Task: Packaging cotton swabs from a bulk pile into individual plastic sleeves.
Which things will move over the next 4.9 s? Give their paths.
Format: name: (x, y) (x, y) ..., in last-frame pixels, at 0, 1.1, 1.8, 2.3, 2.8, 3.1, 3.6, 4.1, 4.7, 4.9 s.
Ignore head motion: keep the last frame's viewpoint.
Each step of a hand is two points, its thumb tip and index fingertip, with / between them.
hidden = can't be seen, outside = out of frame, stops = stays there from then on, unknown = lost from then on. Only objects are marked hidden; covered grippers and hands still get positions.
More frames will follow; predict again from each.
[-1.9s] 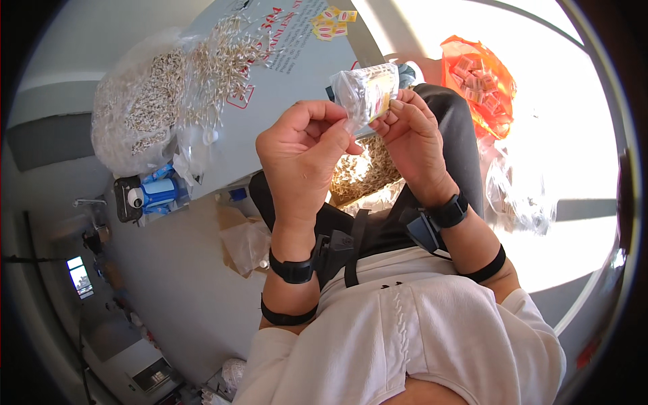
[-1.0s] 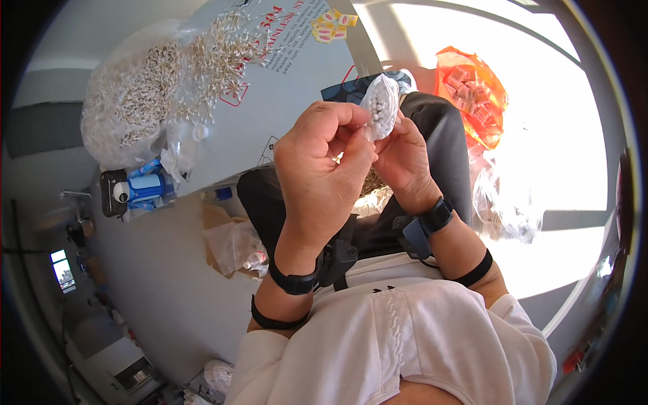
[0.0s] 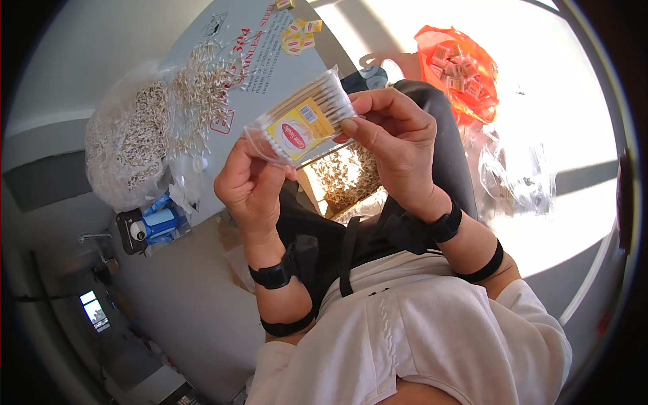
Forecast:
clear sleeve of cotton swabs with yellow label: (302, 120) (280, 156) (282, 158) (286, 142) (310, 105) (319, 107) (323, 107) (340, 110) (326, 108) (324, 109)
left hand: (279, 156)/(275, 147) (271, 168)/(268, 144) (277, 158)/(276, 156) (272, 156)/(270, 132) (283, 138)/(284, 140) (301, 137)/(298, 134) (308, 142)/(300, 129) (330, 138)/(327, 122) (311, 142)/(304, 134) (311, 143)/(303, 137)
right hand: (347, 124)/(350, 110) (311, 188)/(331, 168) (310, 189)/(328, 177) (318, 176)/(335, 152) (354, 107)/(353, 107) (360, 109)/(355, 106) (365, 106)/(359, 105) (362, 108)/(355, 109) (368, 103)/(366, 103) (367, 104)/(366, 104)

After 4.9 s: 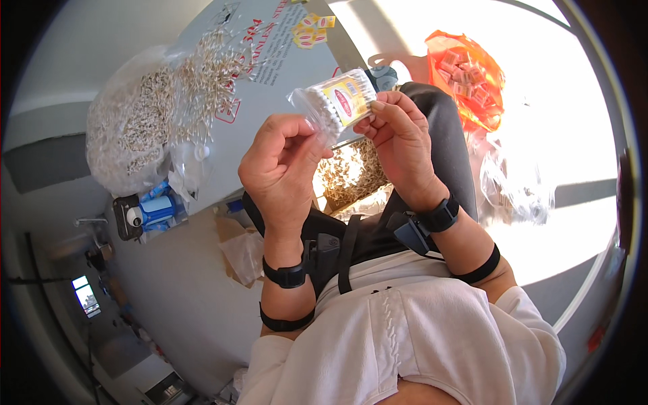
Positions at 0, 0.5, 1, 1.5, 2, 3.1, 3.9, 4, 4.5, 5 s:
clear sleeve of cotton swabs with yellow label: (336, 103) (330, 97) (309, 116) (342, 115) (357, 115) (339, 123) (334, 124) (331, 124) (342, 117) (330, 123)
wooden cotton swab: hidden hidden hidden hidden hidden hidden (246, 96) (259, 122) (258, 110) (258, 110)
wooden cotton swab: hidden hidden hidden hidden hidden hidden (243, 108) (253, 125) (254, 119) (279, 118)
left hand: (320, 136)/(314, 130) (298, 129)/(296, 124) (280, 132)/(277, 127) (301, 136)/(298, 134) (290, 140)/(286, 136) (261, 137)/(260, 138) (215, 96)/(218, 99) (224, 110)/(225, 114) (243, 107)/(241, 112) (251, 112)/(249, 115)
right hand: (379, 102)/(377, 102) (371, 106)/(372, 101) (341, 151)/(363, 133) (353, 99)/(359, 80) (380, 89)/(366, 96) (349, 99)/(336, 110) (343, 97)/(322, 110) (341, 98)/(321, 110) (350, 97)/(334, 111) (340, 98)/(327, 112)

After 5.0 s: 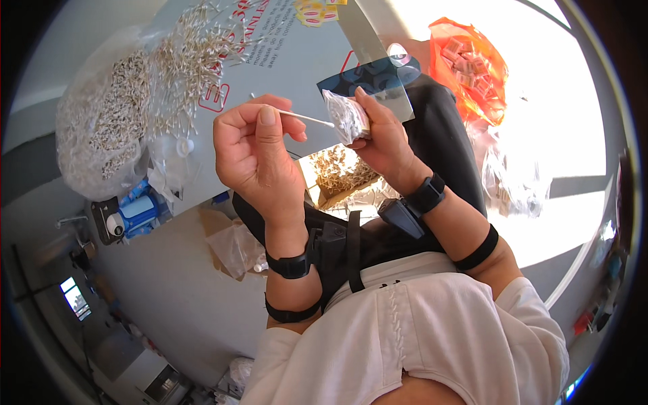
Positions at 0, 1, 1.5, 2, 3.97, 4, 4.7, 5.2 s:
clear sleeve of cotton swabs with yellow label: (347, 116) (347, 113) (353, 111) (352, 120) (331, 141) (330, 141) (320, 140) (338, 124)
left hand: (266, 108)/(261, 112) (331, 138)/(330, 118) (363, 152)/(341, 120) (332, 124)/(325, 131) (306, 120)/(319, 106) (306, 120)/(318, 106) (306, 124)/(315, 112) (299, 124)/(296, 120)
right hand: (360, 89)/(344, 104) (370, 82)/(352, 97) (379, 79)/(359, 95) (379, 86)/(361, 94) (319, 157)/(314, 124) (318, 157)/(314, 123) (312, 170)/(315, 115) (336, 145)/(341, 80)

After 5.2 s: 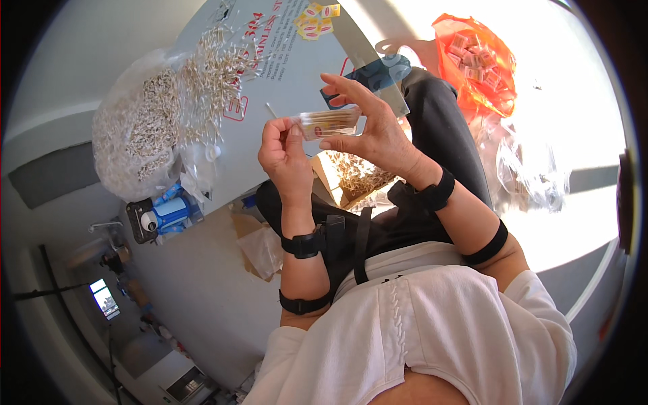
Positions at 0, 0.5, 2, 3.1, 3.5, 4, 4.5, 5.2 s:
clear sleeve of cotton swabs with yellow label: (328, 123) (329, 132) (341, 135) (339, 131) (331, 140) (327, 150) (325, 141) (322, 140)
left hand: (298, 126)/(295, 123) (327, 146)/(315, 134) (315, 151)/(305, 149) (343, 145)/(324, 129) (349, 146)/(329, 126) (355, 152)/(342, 131) (350, 147)/(334, 128) (345, 142)/(329, 123)
right hand: (323, 140)/(322, 85) (335, 144)/(324, 130) (341, 135)/(327, 125) (343, 146)/(328, 129) (334, 146)/(323, 132) (331, 151)/(320, 136) (333, 152)/(319, 131) (344, 138)/(343, 134)

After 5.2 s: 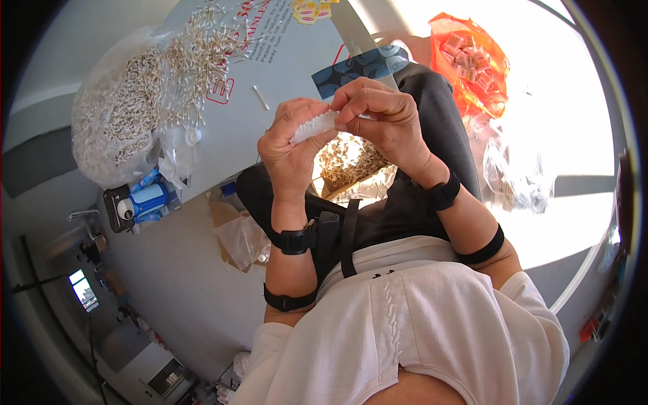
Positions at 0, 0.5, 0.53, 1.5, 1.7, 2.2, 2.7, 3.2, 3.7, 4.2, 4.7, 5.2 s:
clear sleeve of cotton swabs with yellow label: (315, 126) (321, 111) (321, 110) (347, 115) (341, 114) (337, 113) (336, 106) (338, 110) (339, 110) (333, 114) (336, 114) (341, 112)
left hand: (339, 129)/(323, 108) (333, 119)/(320, 105) (331, 118)/(318, 106) (329, 105)/(328, 104) (318, 111)/(317, 109) (327, 112)/(320, 110) (327, 108)/(319, 107) (330, 113)/(323, 111) (325, 108)/(323, 105) (336, 109)/(335, 107) (338, 115)/(335, 106) (344, 122)/(338, 106)
right hand: (339, 124)/(339, 120) (344, 109)/(343, 105) (344, 109)/(344, 105) (344, 98)/(349, 97) (344, 100)/(349, 98) (343, 101)/(349, 99) (345, 111)/(337, 95) (342, 115)/(336, 99) (341, 100)/(344, 100) (342, 109)/(339, 107) (346, 119)/(339, 104) (349, 120)/(340, 102)

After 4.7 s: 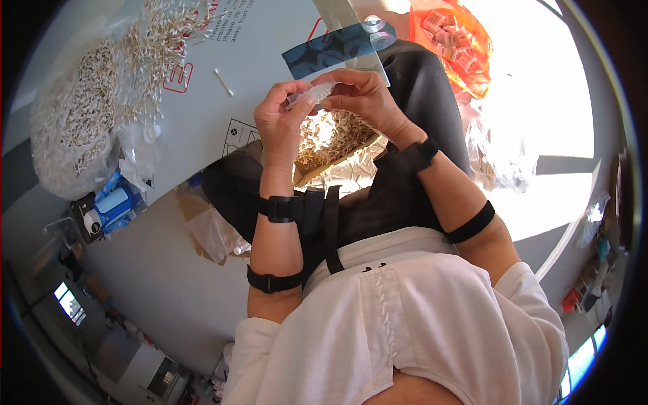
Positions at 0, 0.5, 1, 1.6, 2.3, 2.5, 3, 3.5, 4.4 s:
clear sleeve of cotton swabs with yellow label: (312, 95) (317, 93) (319, 92) (332, 91) (315, 101) (321, 107) (317, 112) (335, 100) (337, 128)
left hand: (314, 96)/(310, 87) (320, 105)/(314, 87) (319, 102)/(313, 86) (331, 121)/(329, 99) (339, 115)/(317, 96) (344, 122)/(322, 96) (347, 123)/(323, 90) (321, 133)/(325, 118) (307, 125)/(315, 123)
right hand: (323, 101)/(314, 84) (326, 101)/(316, 82) (327, 98)/(316, 77) (339, 79)/(333, 87) (331, 112)/(321, 93) (331, 120)/(322, 95) (329, 122)/(323, 101) (342, 88)/(335, 95) (343, 115)/(353, 110)

